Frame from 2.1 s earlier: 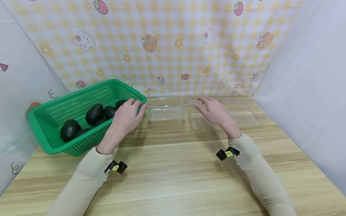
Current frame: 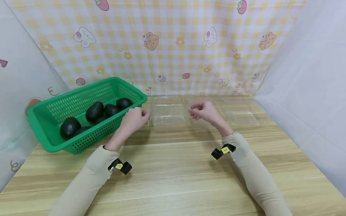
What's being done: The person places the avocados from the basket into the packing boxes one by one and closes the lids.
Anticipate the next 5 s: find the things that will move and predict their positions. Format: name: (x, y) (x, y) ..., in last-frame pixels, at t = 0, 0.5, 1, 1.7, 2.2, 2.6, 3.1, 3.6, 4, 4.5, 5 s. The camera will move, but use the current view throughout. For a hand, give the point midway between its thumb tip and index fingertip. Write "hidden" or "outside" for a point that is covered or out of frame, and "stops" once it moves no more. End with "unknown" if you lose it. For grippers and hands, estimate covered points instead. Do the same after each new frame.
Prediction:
clear plastic clamshell box: (169, 112) (169, 114) (168, 115) (168, 116) (167, 118) (166, 119) (167, 121) (168, 123) (169, 126) (170, 128) (170, 130)
left hand: (143, 117) (144, 123) (145, 119) (145, 124) (144, 126) (144, 128) (145, 131) (145, 133) (146, 135) (147, 138) (147, 141)
right hand: (188, 109) (187, 114) (186, 118) (184, 118) (184, 122) (184, 123) (186, 127) (187, 130) (188, 131) (189, 133) (190, 136)

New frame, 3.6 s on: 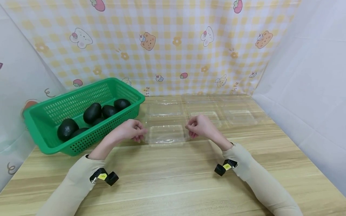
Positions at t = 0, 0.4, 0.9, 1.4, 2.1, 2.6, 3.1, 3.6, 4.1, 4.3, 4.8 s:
clear plastic clamshell box: (166, 123) (167, 125) (168, 128) stops
left hand: (143, 133) (144, 135) (144, 138) (145, 141) (141, 130) (134, 117) (127, 108) (117, 104) (107, 103) (104, 104) (100, 108)
right hand: (185, 129) (186, 131) (188, 132) stops

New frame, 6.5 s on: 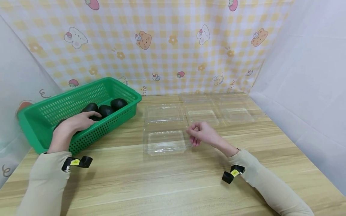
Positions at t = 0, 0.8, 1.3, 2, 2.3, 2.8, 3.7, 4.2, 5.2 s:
dark avocado: (96, 118) (95, 118) (94, 117) (96, 115) (97, 112) (100, 108) (106, 101) (114, 102) (136, 111)
left hand: (96, 119) (92, 119) (92, 116) (92, 112) (96, 108) (99, 102) (106, 97) (115, 98) (137, 110)

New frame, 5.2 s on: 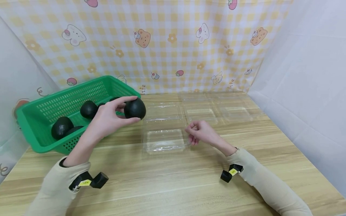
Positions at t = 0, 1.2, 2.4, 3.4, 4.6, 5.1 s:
dark avocado: (135, 109) (156, 120) (169, 131) (174, 135) (176, 135) (176, 135)
left hand: (136, 108) (157, 121) (171, 131) (176, 135) (176, 134) (173, 131)

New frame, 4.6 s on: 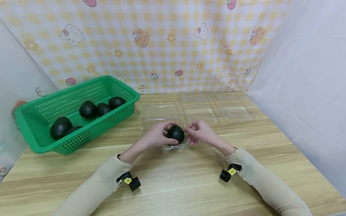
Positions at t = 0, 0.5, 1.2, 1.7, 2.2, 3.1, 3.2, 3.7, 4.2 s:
left hand: (176, 134) (173, 131) (166, 123) (157, 116) (150, 113) (135, 106) (134, 105) (123, 102) (108, 97)

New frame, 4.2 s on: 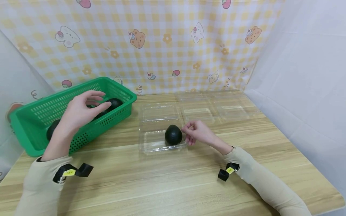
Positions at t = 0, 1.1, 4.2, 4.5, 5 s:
dark avocado: (69, 133) (69, 133) (77, 126) (78, 123) (78, 118)
left hand: (105, 99) (83, 106) (73, 126) (75, 122) (76, 115)

